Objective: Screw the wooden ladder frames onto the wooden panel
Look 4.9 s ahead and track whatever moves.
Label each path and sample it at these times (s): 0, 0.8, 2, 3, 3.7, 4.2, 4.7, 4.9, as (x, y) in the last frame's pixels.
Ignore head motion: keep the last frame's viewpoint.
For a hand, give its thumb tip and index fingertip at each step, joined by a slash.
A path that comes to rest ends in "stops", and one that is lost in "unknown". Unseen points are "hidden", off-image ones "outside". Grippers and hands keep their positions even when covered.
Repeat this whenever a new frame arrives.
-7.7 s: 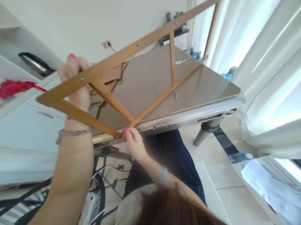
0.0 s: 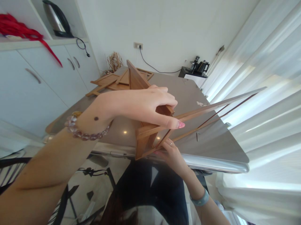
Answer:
wooden ladder frame: (195, 114) (192, 113) (190, 106) (185, 100) (188, 96) stops
wooden panel: (139, 83) (140, 80) (143, 77) (144, 75) (147, 75) (147, 74) stops
small metal hex key: (197, 136) (197, 136) (197, 136) (197, 136) hidden hidden (199, 128) (197, 121)
left hand: (184, 126)/(160, 117) (176, 124)/(162, 117) (175, 111)/(159, 109) (173, 105)/(157, 100) (172, 106)/(157, 102) (173, 106)/(158, 103) (169, 107)/(157, 104) (169, 107)/(157, 104)
right hand: (155, 152)/(155, 148) (155, 152)/(154, 146) (154, 146)/(155, 143) (154, 143)/(154, 137) (195, 130)/(196, 133) (196, 135)/(195, 137) (199, 132)/(199, 136) (195, 126)/(195, 133)

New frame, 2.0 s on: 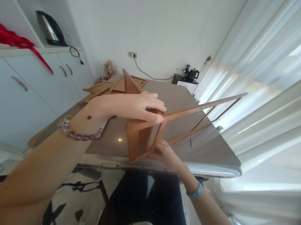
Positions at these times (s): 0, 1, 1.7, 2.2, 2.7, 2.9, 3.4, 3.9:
wooden ladder frame: (181, 114) (176, 108) stops
small metal hex key: (191, 142) (191, 142) hidden hidden (192, 133) (189, 128) (165, 119) (167, 117)
left hand: (165, 121)/(151, 119) (164, 115)/(149, 110) (163, 116)/(148, 112) (164, 116)/(150, 113) (161, 116)/(149, 113) stops
right hand: (148, 155)/(150, 151) (149, 151)/(148, 145) (189, 136)/(190, 139) (190, 140)/(189, 143) (192, 137)/(193, 142) (187, 134)/(188, 140) (166, 124)/(164, 128) (167, 123)/(165, 127)

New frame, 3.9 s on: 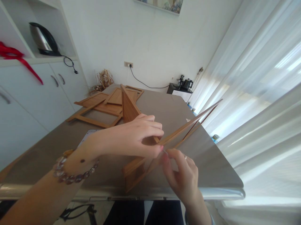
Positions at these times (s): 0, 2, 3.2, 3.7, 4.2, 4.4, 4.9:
wooden ladder frame: (174, 134) (160, 134) (176, 134) stops
wooden panel: (130, 111) (114, 111) (130, 110) stops
left hand: (159, 148)/(145, 144) (155, 174)/(144, 149) (153, 155)/(154, 142) (155, 153)/(154, 143) stops
right hand: (166, 156)/(164, 162) (171, 156)/(165, 160) (169, 147)/(162, 162) (163, 151)/(171, 148) (169, 149)/(170, 149) (169, 150)/(168, 151) (167, 147)/(171, 154)

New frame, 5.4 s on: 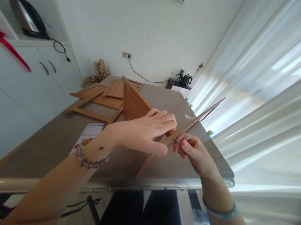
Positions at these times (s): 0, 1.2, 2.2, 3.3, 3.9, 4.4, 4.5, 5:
wooden ladder frame: (183, 129) (181, 125) (181, 126) (184, 126) (186, 128) (189, 127) (193, 124) (193, 129)
left hand: (165, 149)/(162, 138) (176, 155)/(164, 140) (174, 152)/(173, 135) (173, 150)/(171, 135) (167, 153)/(170, 133) (167, 149)/(170, 135) (165, 148)/(171, 135) (166, 152)/(170, 135)
right hand: (181, 140)/(176, 148) (183, 155)/(176, 151) (181, 143)/(186, 129) (178, 149)/(198, 137) (182, 152)/(176, 145) (175, 142)/(178, 149) (178, 137)/(185, 149) (182, 139)/(187, 140)

